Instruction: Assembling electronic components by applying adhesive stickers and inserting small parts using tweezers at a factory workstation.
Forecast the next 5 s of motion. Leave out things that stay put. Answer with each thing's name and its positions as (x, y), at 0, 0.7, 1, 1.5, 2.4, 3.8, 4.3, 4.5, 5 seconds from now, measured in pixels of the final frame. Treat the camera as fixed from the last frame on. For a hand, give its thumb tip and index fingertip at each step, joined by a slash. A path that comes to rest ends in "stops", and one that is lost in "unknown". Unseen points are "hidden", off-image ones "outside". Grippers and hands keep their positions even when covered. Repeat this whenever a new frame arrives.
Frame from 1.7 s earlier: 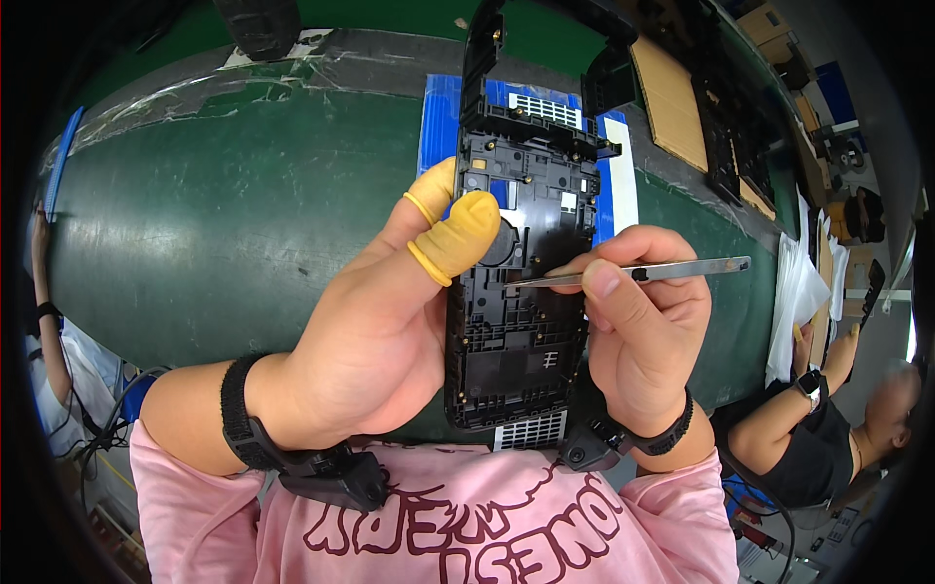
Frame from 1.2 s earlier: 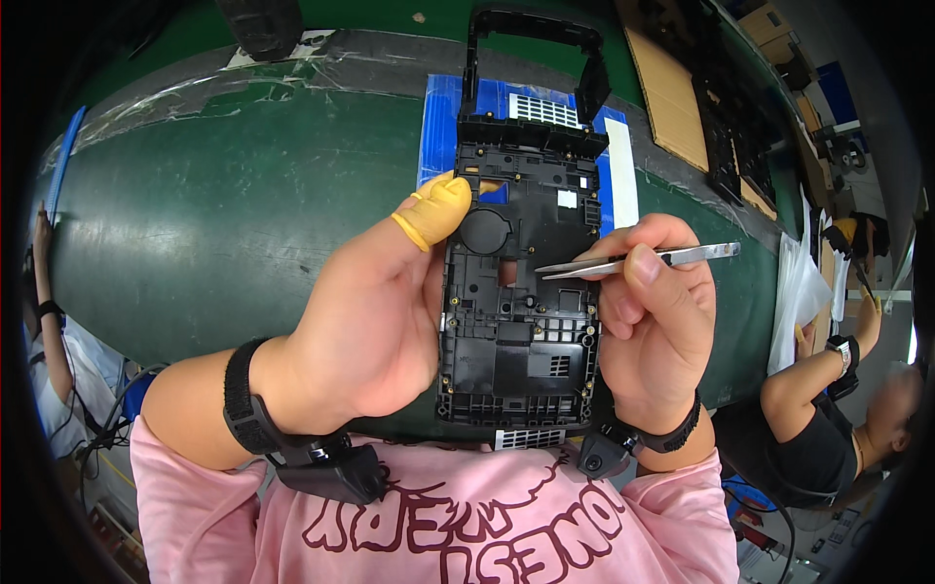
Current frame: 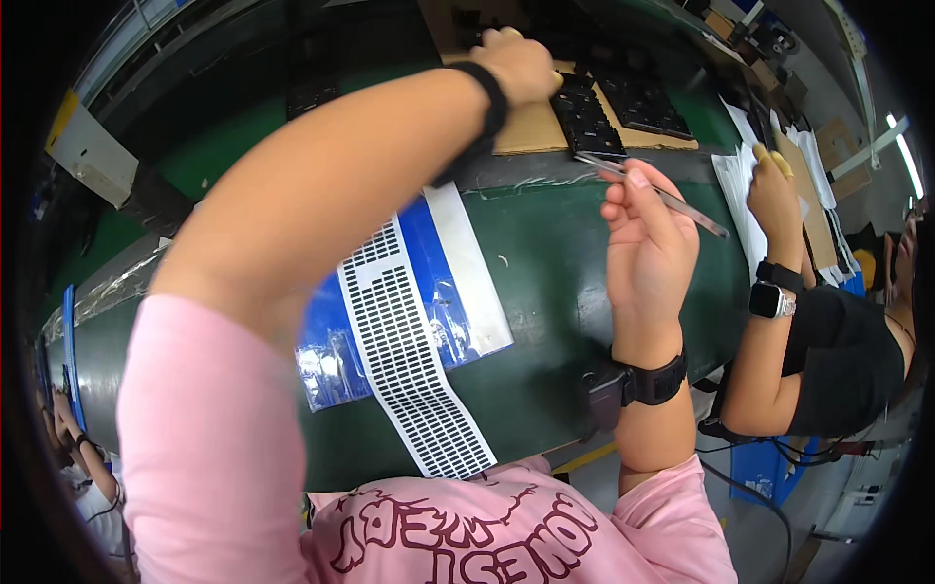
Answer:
metal tweezers: (653, 194) (509, 254) (460, 228) (462, 233) (379, 345) hidden (376, 334) (410, 288) (455, 231)
black plastic housing: (583, 109) (222, 135) (228, 315) (260, 309) (244, 359) hidden (264, 358) (274, 355) (242, 305)
left hand: (547, 81)/(525, 67) (221, 43)/(255, 54) (172, 276)/(220, 252) (218, 284)/(253, 251) (219, 319)/(273, 263) unknown
right hand: (634, 174)/(629, 162) (464, 258)/(459, 247) (423, 240)/(430, 232) (431, 240)/(439, 232) (356, 360)/(362, 328) unknown

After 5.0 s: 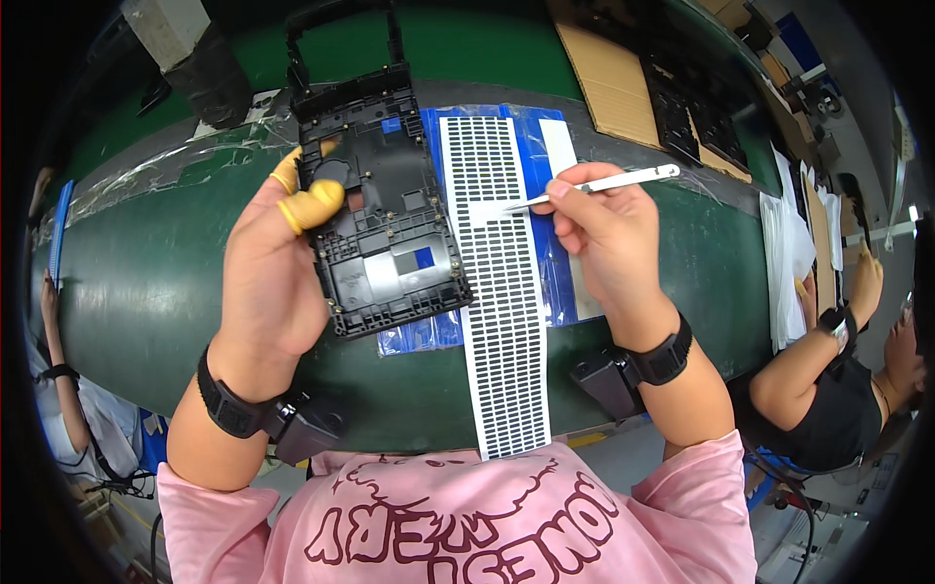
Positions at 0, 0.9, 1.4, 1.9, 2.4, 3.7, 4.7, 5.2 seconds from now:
metal tweezers: (592, 188) (608, 193) (593, 287) (569, 285) (562, 281) (712, 250) (567, 197) (574, 203)
black plastic housing: (377, 190) (406, 216) (422, 234) (426, 238) (432, 236) hidden (336, 21) (336, 21)
black plastic housing: hidden hidden hidden (545, 84) (545, 84) (617, 100) (376, 193) (372, 200)
left hand: (329, 185)/(345, 146) (313, 169)/(385, 156) (324, 188)/(409, 152) (346, 201)/(412, 149) (351, 204)/(405, 157) (607, 57)/(574, 50) (295, 169)/(337, 149) (301, 183)/(335, 156)
right hand: (559, 187)/(560, 181) (582, 191)/(586, 174) (572, 297)/(592, 245) (524, 301)/(529, 268) (523, 292)/(526, 260) (701, 235)/(697, 220) (529, 203)/(534, 197) (536, 205)/(539, 196)

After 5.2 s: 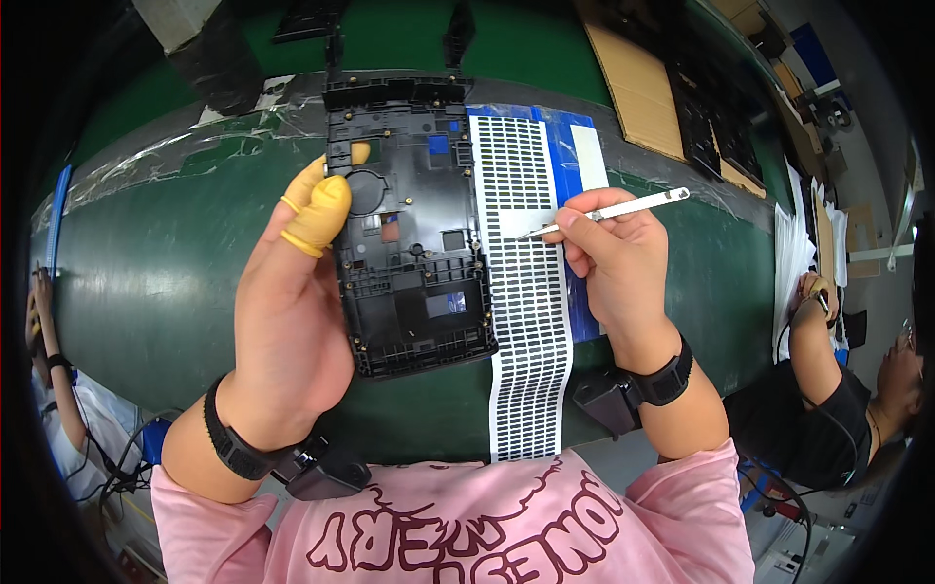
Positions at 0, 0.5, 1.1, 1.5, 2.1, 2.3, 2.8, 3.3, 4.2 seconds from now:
metal tweezers: (603, 215) (613, 222) (583, 298) (581, 298) (588, 258) (611, 197) (590, 206) (619, 275) (577, 288)
black plastic housing: (409, 212) (418, 219) (456, 252) (452, 259) (448, 249) (373, 189) (341, 176) (442, 265) (455, 286)
left hand: (324, 185)/(360, 154) (361, 194)/(398, 165) (391, 225)/(434, 181) (389, 229)/(431, 180) (444, 335)/(402, 173) (369, 264)/(330, 123) (234, 152)/(292, 115) (370, 197)/(431, 175) (375, 223)/(443, 189)
right hand: (565, 214)/(568, 205) (581, 218)/(584, 208) (538, 311)/(550, 272) (536, 308)/(548, 273) (563, 251)/(564, 228) (587, 187)/(581, 179) (550, 207)/(551, 195) (593, 275)/(602, 231) (540, 299)/(548, 258)

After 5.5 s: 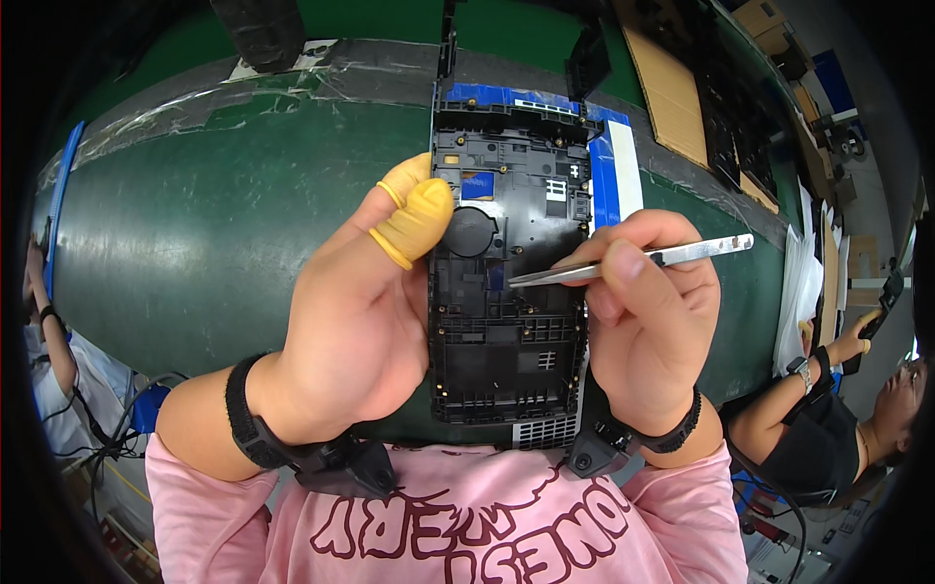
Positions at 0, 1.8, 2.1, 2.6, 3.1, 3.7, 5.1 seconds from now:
metal tweezers: (631, 263) (736, 261) (696, 221) (618, 209) (671, 230) (618, 297) (624, 209)
black plastic housing: (510, 251) hidden hidden outside hidden hidden hidden
black plastic housing: hidden (661, 38) (473, 88) (405, 162) (469, 200) (508, 236) (350, 132)
left hand: (430, 173)/(492, 159) (693, 19)/(680, 31) outside/(474, 10) (307, 119)/(356, 101) (410, 155)/(439, 146) (442, 190)/(482, 166) (242, 83)/(326, 67)
right hand: (620, 261)/(621, 230) (726, 248)/(725, 237) (666, 216)/(661, 206) (579, 208)/(582, 199) (633, 229)/(635, 210) (577, 312)/(585, 274) (589, 208)/(590, 196)

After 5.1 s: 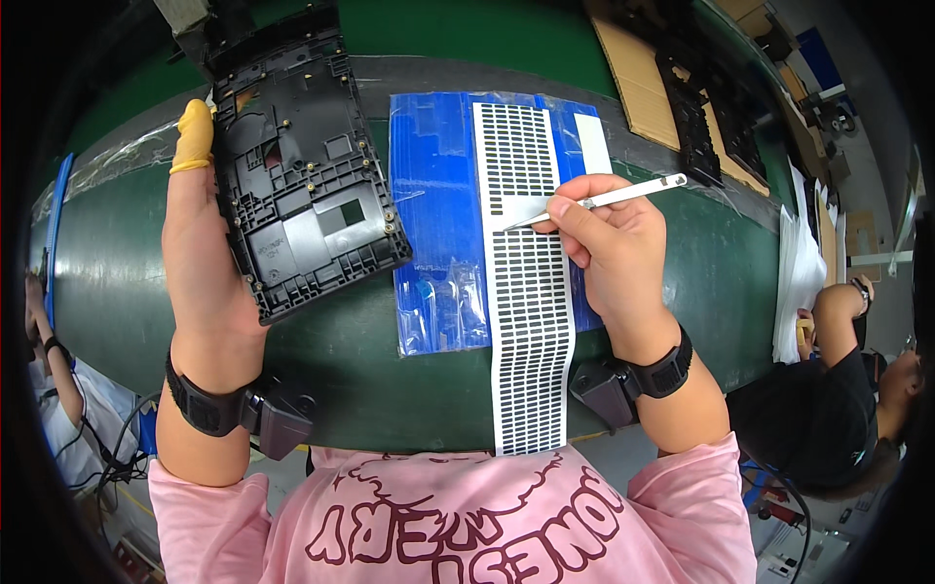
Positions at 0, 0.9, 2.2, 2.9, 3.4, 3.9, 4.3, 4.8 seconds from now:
metal tweezers: (596, 203) (596, 284) (583, 278) (589, 281) (679, 257) (761, 226) (754, 215) (617, 192)
black plastic housing: (304, 153) (466, 263) hidden (477, 274) (482, 285) outside outside hidden
black plastic housing: (691, 124) (691, 124) (691, 124) (691, 124) (691, 124) (691, 124) (696, 127) (586, 89)
left hand: (199, 119)/(275, 93) (390, 194)/(450, 177) unknown
right hand: (558, 204)/(559, 192) (564, 303)/(574, 255) (561, 285)/(567, 250) (564, 290)/(569, 253) (729, 254)/(701, 226) (764, 211)/(757, 195) (755, 209)/(742, 189) (573, 201)/(568, 198)

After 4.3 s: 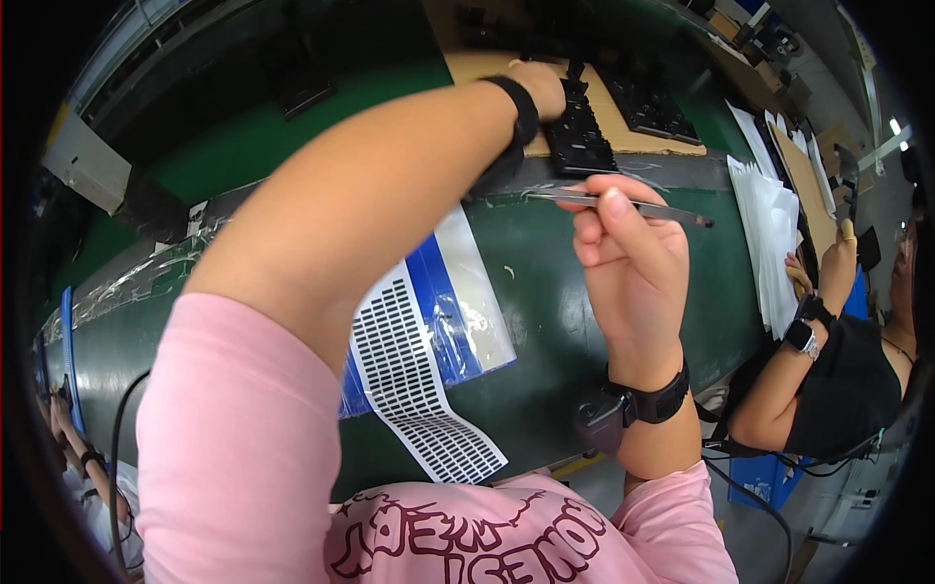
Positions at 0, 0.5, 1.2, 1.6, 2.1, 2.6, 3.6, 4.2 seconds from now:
metal tweezers: (621, 204) (439, 248) (440, 245) (381, 368) (380, 368) (383, 362) (435, 244) (375, 337)
black plastic housing: (576, 124) (222, 254) (234, 317) (227, 357) (219, 363) (237, 358) (235, 320) (255, 366)
left hand: (565, 104)/(540, 96) (236, 114)/(269, 113) (207, 287)/(230, 243) (229, 326)/(261, 262) (225, 329)/(256, 261) (288, 401)/(255, 267) (185, 298)/(218, 253) (235, 314)/(294, 271)
right hand: (617, 197)/(596, 179) (398, 273)/(400, 269) (403, 259)/(406, 247) (360, 381)/(359, 353) (358, 384)/(356, 353) (357, 382)/(354, 352) (404, 255)/(403, 246) (355, 354)/(354, 326)

